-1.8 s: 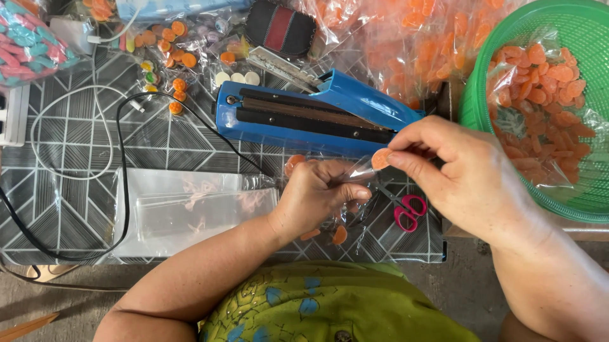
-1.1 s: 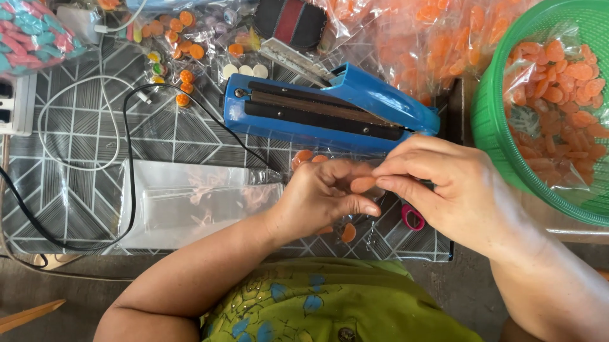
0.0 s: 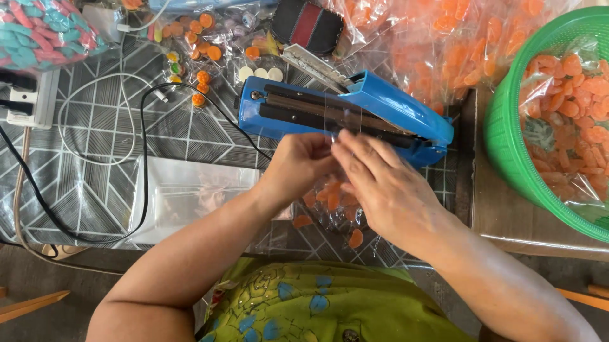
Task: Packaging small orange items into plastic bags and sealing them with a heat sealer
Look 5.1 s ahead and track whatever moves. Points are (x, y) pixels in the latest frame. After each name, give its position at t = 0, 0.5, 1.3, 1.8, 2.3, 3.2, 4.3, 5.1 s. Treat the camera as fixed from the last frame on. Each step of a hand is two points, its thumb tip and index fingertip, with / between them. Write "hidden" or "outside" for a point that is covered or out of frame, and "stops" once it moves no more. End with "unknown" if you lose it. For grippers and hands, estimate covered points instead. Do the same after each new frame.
orange candy slice: (348, 180) (346, 145) (355, 134) (355, 138) (355, 137) (355, 137) (354, 137) (352, 142)
narrow clear plastic bag: (343, 128) (347, 135) (353, 141) (352, 142) (352, 142) (352, 141) (352, 137) (349, 135)
left hand: (344, 160)/(344, 161) (347, 159)/(347, 152) (358, 145)/(352, 150) (361, 164)/(356, 152) (357, 158)/(355, 152) (354, 150)/(351, 148) (352, 148)/(353, 148) (351, 153)/(351, 150)
right hand: (343, 184)/(336, 149) (415, 70)/(407, 60) (329, 69)/(341, 28) (326, 72)/(339, 42) (326, 73)/(341, 42) (328, 72)/(342, 42) (361, 53)/(363, 28) (365, 142)/(343, 109)

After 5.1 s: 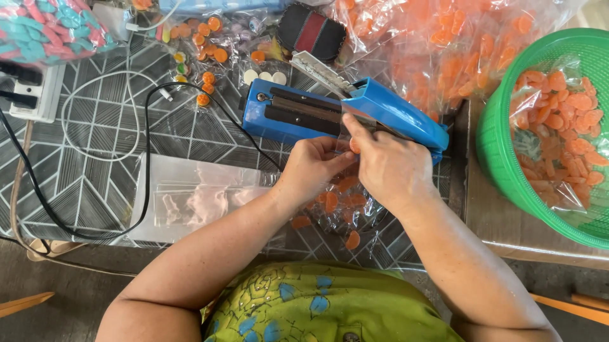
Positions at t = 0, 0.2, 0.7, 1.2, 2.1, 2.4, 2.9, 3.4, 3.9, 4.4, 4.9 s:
orange candy slice: (354, 145) (356, 144) (360, 140) (362, 138) (360, 155) stops
narrow clear plastic bag: (352, 139) (347, 142) (362, 138) (359, 139) (360, 150) (360, 153) (360, 152) (359, 153) (361, 153) (360, 149) (360, 144)
left hand: (353, 155)/(352, 153) (353, 154)/(353, 153) (355, 149)/(354, 139) (357, 152)/(358, 148) (356, 166)/(352, 173) (357, 168)/(356, 168) (360, 170)/(360, 163) stops
right hand: (367, 146)/(347, 113) (364, 144)/(342, 113) (398, 147)/(388, 135) (395, 47)/(377, 31) (346, 62)/(356, 55) (340, 66)/(352, 60) (337, 67)/(342, 69) (336, 68)/(338, 77) (337, 69)/(342, 86) (397, 65)/(397, 42) (374, 158)/(364, 122)

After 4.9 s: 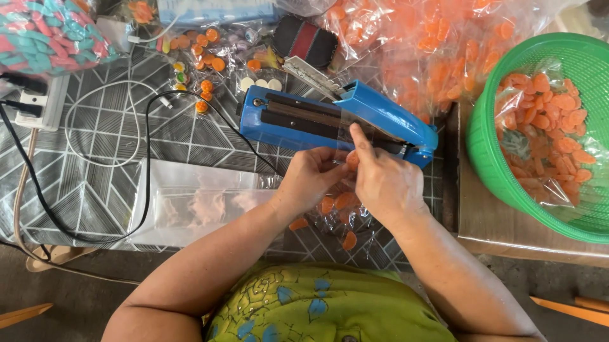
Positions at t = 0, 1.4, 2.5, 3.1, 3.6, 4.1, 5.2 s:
orange candy slice: (352, 159) (366, 164) hidden hidden hidden hidden hidden
orange candy slice: hidden hidden hidden hidden (408, 166) (366, 172) (335, 172)
narrow clear plastic bag: (352, 144) (368, 159) (356, 178) (358, 174) (367, 183) (363, 185) (341, 170)
left hand: (354, 169)/(354, 163) (361, 170)/(363, 143) (360, 179)/(363, 183) (366, 178)/(367, 186) (373, 184)/(374, 184) (371, 188)/(371, 186) (333, 155)/(340, 163)
right hand: (366, 157)/(355, 123) (363, 167)/(357, 167) (544, 142)/(546, 135) (542, 124)/(545, 119) (419, 171)/(404, 165) (373, 177)/(368, 168) (360, 155)/(362, 140)

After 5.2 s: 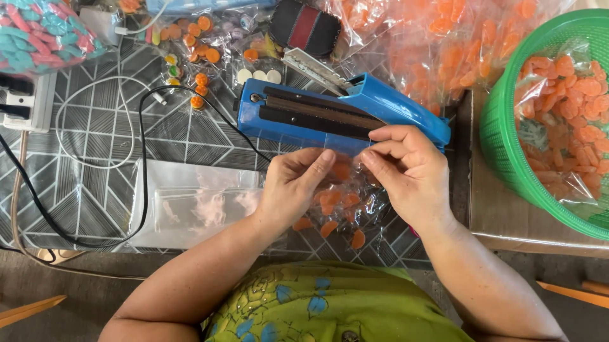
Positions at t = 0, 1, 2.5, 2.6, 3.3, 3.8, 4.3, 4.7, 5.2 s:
orange candy slice: (341, 171) hidden (359, 145) (361, 145) (359, 144) (359, 143) (357, 143) stops
narrow clear plastic bag: (346, 168) (352, 150) (359, 149) (361, 150) (359, 150) (359, 149) (358, 146) (357, 139) (352, 137)
left hand: (339, 153)/(346, 160) (354, 161)/(352, 163) (365, 173)/(364, 160) (362, 172)/(362, 160) (359, 162)/(357, 161) (356, 154)/(357, 159) (354, 153)/(353, 164) stops
right hand: (367, 152)/(369, 136) (335, 200)/(343, 125) (318, 60)/(326, 80) (319, 59)/(328, 81) (318, 60)/(328, 88) (317, 61)/(327, 89) (327, 60)/(334, 84) (401, 133)/(393, 119) (369, 149)/(354, 112)

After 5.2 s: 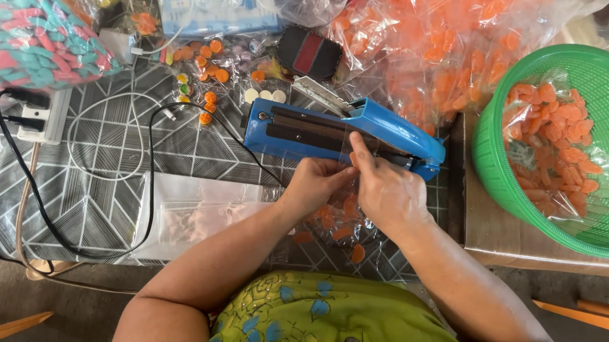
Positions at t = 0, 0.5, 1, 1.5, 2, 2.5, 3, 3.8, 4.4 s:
pink-handled scissors: hidden hidden hidden (415, 228) (428, 234) (401, 246) (398, 241) (387, 236) (376, 217)
orange candy slice: (354, 160) (357, 160) (352, 174) (345, 178) (351, 180) (379, 207) (380, 209) (380, 210) (364, 194)
narrow clear plastic bag: (354, 154) (357, 156) (357, 166) (347, 170) (352, 172) (387, 196) (388, 197) (385, 199) (359, 198)
left hand: (355, 170)/(354, 179) (354, 171)/(353, 177) (352, 188)/(357, 181) (344, 193)/(348, 170) (341, 204)/(361, 171) (358, 232)/(393, 198) (356, 230)/(397, 200) (361, 231)/(396, 200) (363, 209)/(375, 171)
right hand: (370, 166)/(357, 130) (393, 171)/(379, 139) (399, 199)/(405, 202) (418, 237)/(422, 219) (429, 250)/(426, 221) (396, 274)/(389, 237) (390, 266)/(386, 236) (378, 260)/(379, 238) (359, 236)/(377, 200)

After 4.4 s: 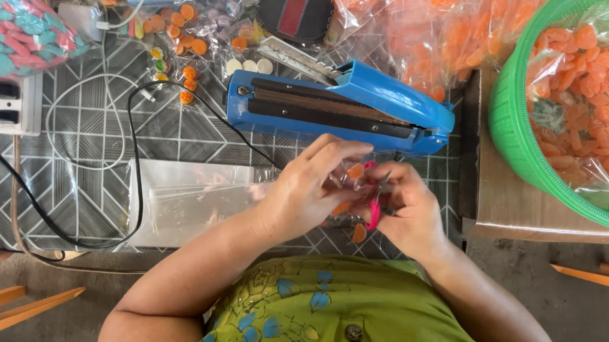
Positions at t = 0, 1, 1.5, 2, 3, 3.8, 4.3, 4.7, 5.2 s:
pink-handled scissors: (370, 196) (393, 228) (396, 232) (384, 225) (420, 197) (420, 206) stops
orange candy slice: (356, 172) (373, 175) (371, 176) (382, 187) (350, 174) stops
narrow clear plastic bag: (350, 176) (376, 172) (375, 174) (377, 188) (351, 175) stops
left hand: (355, 188)/(365, 146) (348, 218)/(377, 182) (346, 221)/(377, 182) (357, 232)/(386, 196) (346, 193)/(340, 191) unknown
right hand: (353, 217)/(371, 177) (383, 259)/(381, 219) (384, 258)/(379, 226) (375, 253)/(378, 231) (414, 209)/(429, 200) (429, 233)/(434, 213) (409, 248)/(413, 231) (415, 252)/(417, 235) (414, 252)/(412, 234)

